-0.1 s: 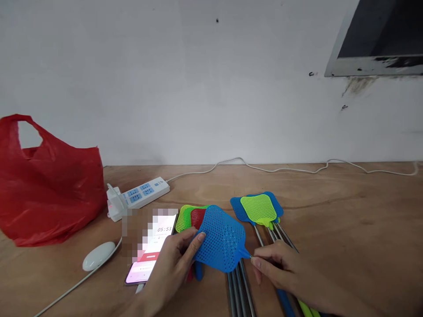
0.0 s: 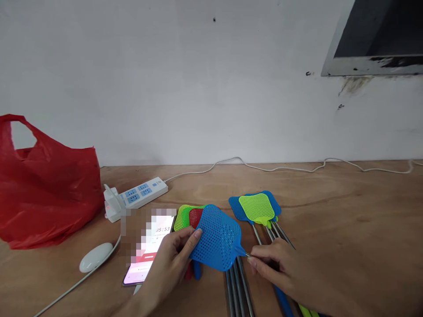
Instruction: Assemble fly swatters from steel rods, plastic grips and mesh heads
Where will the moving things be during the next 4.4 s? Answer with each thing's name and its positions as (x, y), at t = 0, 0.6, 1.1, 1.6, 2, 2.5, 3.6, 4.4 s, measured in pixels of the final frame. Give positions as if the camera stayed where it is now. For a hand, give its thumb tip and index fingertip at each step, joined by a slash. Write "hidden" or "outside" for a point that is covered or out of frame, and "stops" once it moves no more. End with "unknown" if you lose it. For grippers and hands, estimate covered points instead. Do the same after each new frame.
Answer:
blue mesh swatter head: (217, 238) (218, 247) (225, 226) (208, 219) stops
steel rod: (278, 268) (293, 262) (291, 264) (293, 264) (291, 266) (268, 256) (260, 272) (246, 271)
left hand: (205, 232)/(200, 256) (209, 234)/(198, 257) (203, 237)/(205, 222) (198, 235)/(205, 224) (200, 240)/(203, 227) (213, 271)/(222, 272) (218, 284)/(236, 265) (221, 307)/(231, 280)
right hand: (248, 258)/(264, 284) (258, 230)/(248, 238) (256, 231)/(243, 232) (265, 222)/(249, 225) (268, 217)/(257, 234) (263, 218)/(256, 214) (259, 251)/(257, 258) outside/(265, 294)

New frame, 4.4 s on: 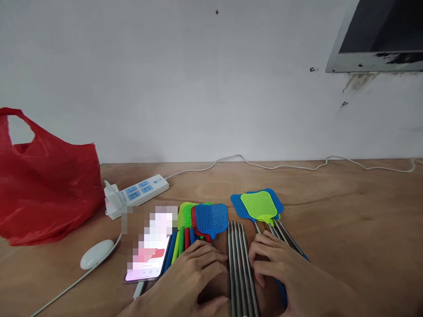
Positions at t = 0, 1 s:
left hand: (224, 304)/(233, 277) outside/(225, 295)

